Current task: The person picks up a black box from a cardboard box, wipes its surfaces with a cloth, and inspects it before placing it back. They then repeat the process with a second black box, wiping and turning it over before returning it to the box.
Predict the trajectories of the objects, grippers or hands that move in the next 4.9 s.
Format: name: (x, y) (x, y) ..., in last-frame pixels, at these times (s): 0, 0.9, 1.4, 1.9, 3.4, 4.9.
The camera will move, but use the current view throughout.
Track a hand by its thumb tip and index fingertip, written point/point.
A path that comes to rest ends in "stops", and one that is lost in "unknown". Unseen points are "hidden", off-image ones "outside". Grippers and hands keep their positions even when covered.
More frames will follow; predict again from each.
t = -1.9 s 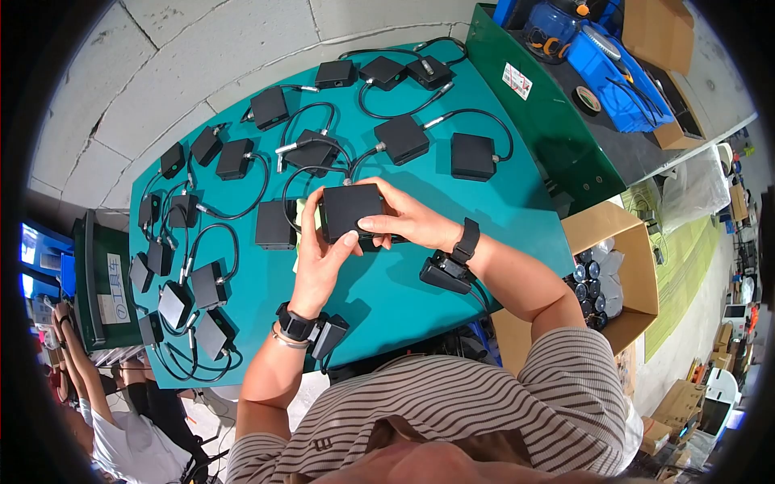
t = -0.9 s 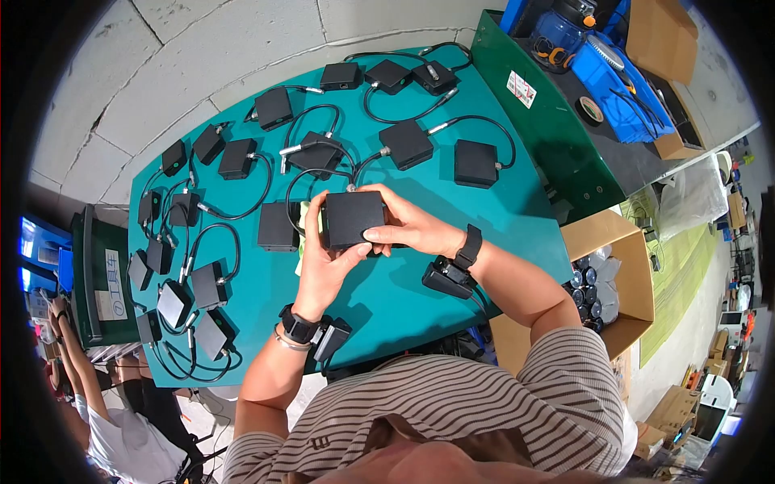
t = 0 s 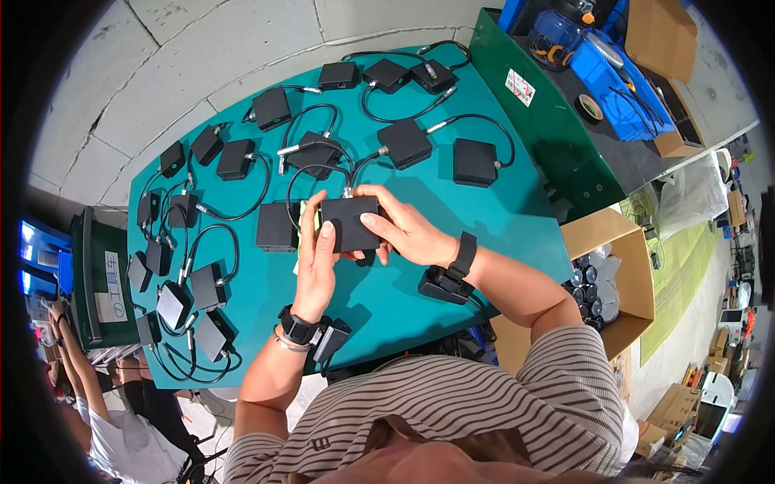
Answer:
black box with cable and green sticker: (351, 224) (358, 223) (352, 227) (368, 224) (363, 229) (371, 231)
left hand: (326, 224)/(324, 193) (354, 239)/(346, 207) (340, 238)/(340, 213) (360, 243)/(347, 204) (375, 256)/(359, 211) (380, 260)/(373, 242)
right hand: (367, 215)/(355, 196) (374, 207)/(357, 205) (366, 227)/(356, 199) (372, 233)/(364, 188) (375, 210)/(365, 198) (373, 216)/(363, 203)

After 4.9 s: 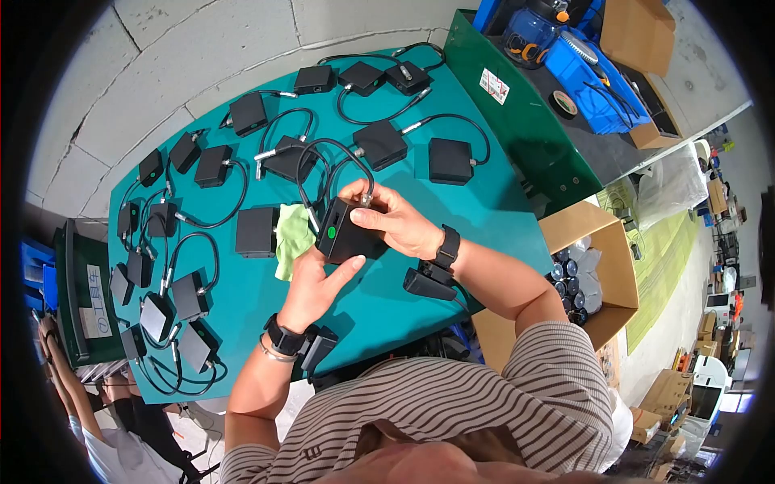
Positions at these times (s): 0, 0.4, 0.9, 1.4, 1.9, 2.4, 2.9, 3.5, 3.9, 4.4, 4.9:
black box with cable and green sticker: (350, 232) (355, 245) (363, 241) (357, 294) (361, 308) (364, 307) (351, 254) (353, 237) (344, 237) (344, 236) (345, 225)
left hand: (360, 261)/(352, 243) (368, 273)/(355, 246) (323, 245)/(324, 226) (337, 254)/(334, 212) (329, 246)/(318, 204) (292, 229)/(281, 218) (287, 230)/(292, 224) (322, 246)/(330, 231) (338, 241)/(326, 217) (324, 232)/(328, 214) (350, 245)/(348, 222)
right hand: (351, 217)/(341, 204) (351, 240)/(336, 222) (360, 229)/(339, 222) (365, 309)/(340, 296) (368, 330)/(344, 318) (368, 331)/(345, 321) (349, 253)/(328, 239) (352, 215)/(333, 214) (350, 209)/(327, 209) (341, 225)/(327, 213) (349, 213)/(333, 199)

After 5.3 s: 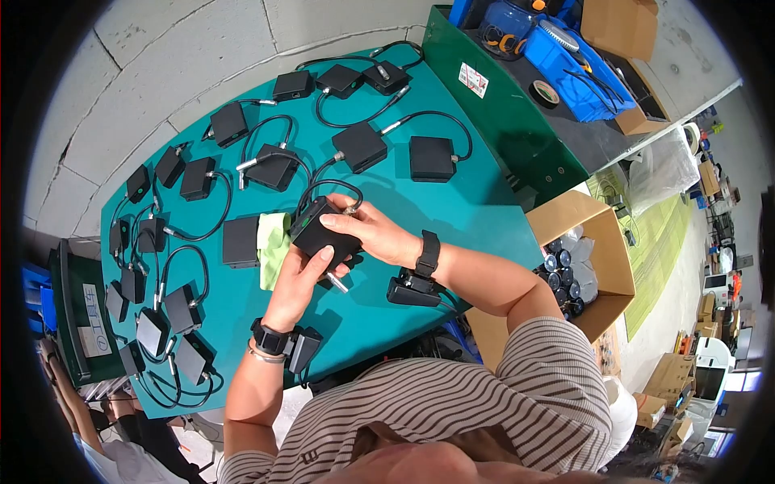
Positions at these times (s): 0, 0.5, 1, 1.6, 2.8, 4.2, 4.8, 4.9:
black box with cable and green sticker: (326, 234) (326, 233) (326, 233) (326, 233) (326, 233) (334, 239) (310, 247) (310, 247)
left hand: (328, 245)/(335, 234) (330, 247)/(336, 236) (331, 249)/(333, 232) (332, 250)/(333, 233) (334, 251)/(336, 234) (325, 251)/(334, 239) (281, 231)/(315, 236) (277, 232)/(314, 235)
right hand: (327, 218)/(318, 221) (325, 220)/(319, 225) (325, 220)/(320, 224) (325, 219)/(318, 225) (324, 220)/(320, 225) (357, 170)/(326, 188) (319, 254)/(308, 201) (319, 260)/(307, 213)

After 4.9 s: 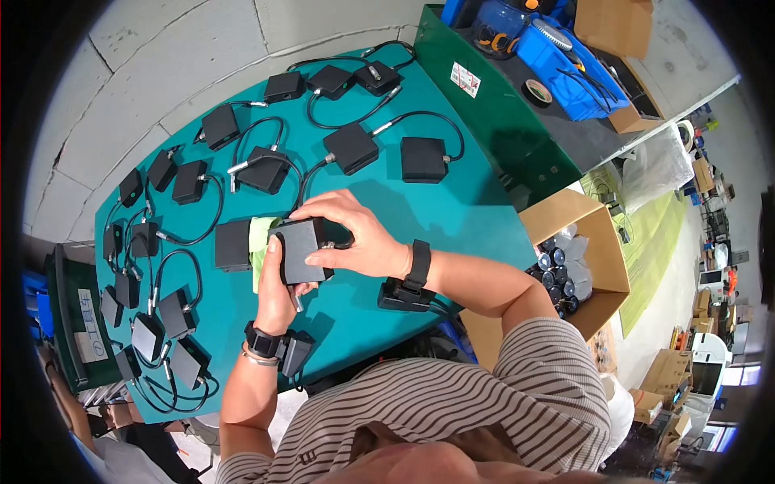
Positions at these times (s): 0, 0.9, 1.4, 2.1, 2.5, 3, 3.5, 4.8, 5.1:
black box with cable and green sticker: (302, 250) (315, 230) (315, 219) (308, 235) stops
left hand: (268, 236)/(306, 238) (311, 263)/(334, 249) (309, 250)/(320, 241) (326, 270)/(309, 231) (331, 278)/(321, 246) (334, 279)/(326, 255) (331, 275)/(325, 253) (332, 275)/(328, 256) (333, 275)/(330, 256)
right hand: (311, 263)/(298, 216) (325, 204)/(313, 203) (327, 195)/(318, 192) (316, 231)/(304, 218) (319, 228)/(305, 225) (318, 225)/(304, 228) (320, 241)/(306, 227) (317, 239)/(306, 232) (315, 240)/(307, 235)

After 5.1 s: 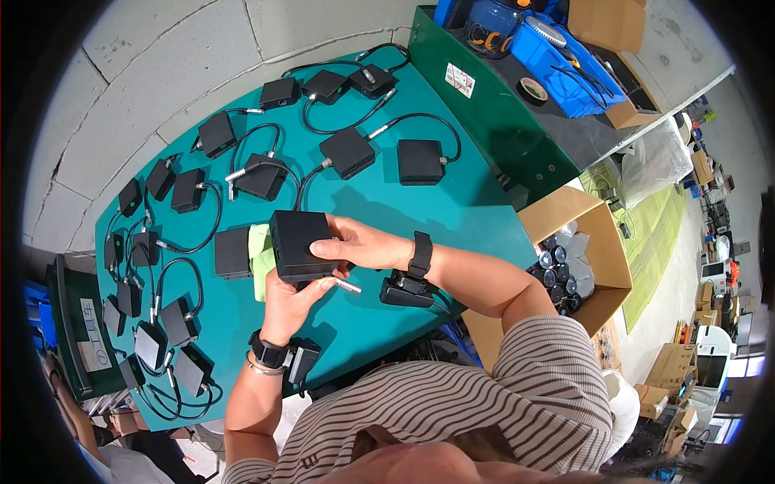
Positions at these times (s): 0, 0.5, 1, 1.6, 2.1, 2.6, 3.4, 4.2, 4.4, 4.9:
black box with cable and green sticker: (304, 244) (304, 245) (303, 242) (300, 244) (301, 249) (617, 276) (539, 299) (509, 315) stops
left hand: (332, 281)/(329, 262) (333, 280)/(330, 261) (331, 274)/(329, 258) (332, 274)/(326, 250) (332, 294)/(329, 267) (341, 282)/(342, 255) (380, 280)/(372, 261) (378, 275)/(371, 267) stops
right hand: (313, 246)/(305, 241) (311, 245)/(304, 241) (309, 240)/(302, 235) (306, 248)/(300, 231) (321, 281)/(314, 225) (622, 284)/(624, 269) (544, 295)/(539, 307) (512, 312)/(520, 316) (513, 310)/(522, 312) (511, 302)/(520, 292)

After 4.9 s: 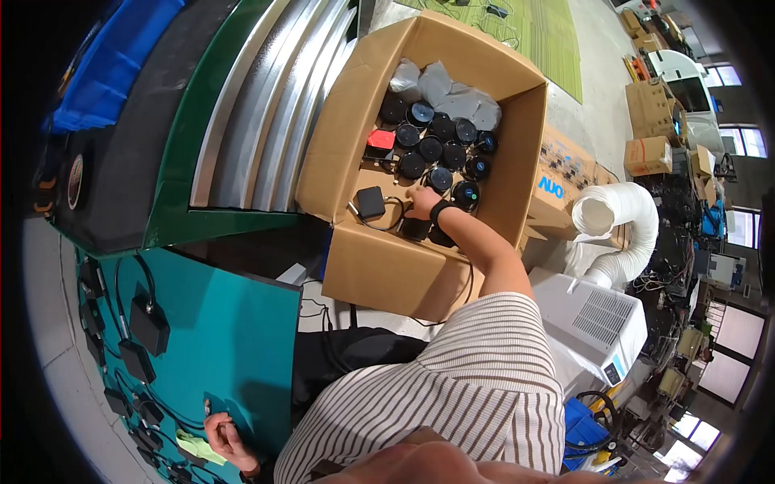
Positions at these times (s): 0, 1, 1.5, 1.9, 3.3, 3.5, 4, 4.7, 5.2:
left hand: (227, 425)/(224, 416) (227, 423)/(225, 416) (227, 424)/(224, 416) (228, 422)/(225, 415) outside outside (311, 371)/(315, 352) (405, 360)/(404, 357) (389, 369)/(383, 365)
right hand: (406, 216)/(409, 194) (419, 237)/(434, 222) (384, 225)/(386, 202) (376, 209)/(388, 199) (403, 265)/(416, 248) (403, 267)/(414, 247) (404, 264)/(413, 244) (424, 222)/(425, 206) (382, 229)/(377, 215)

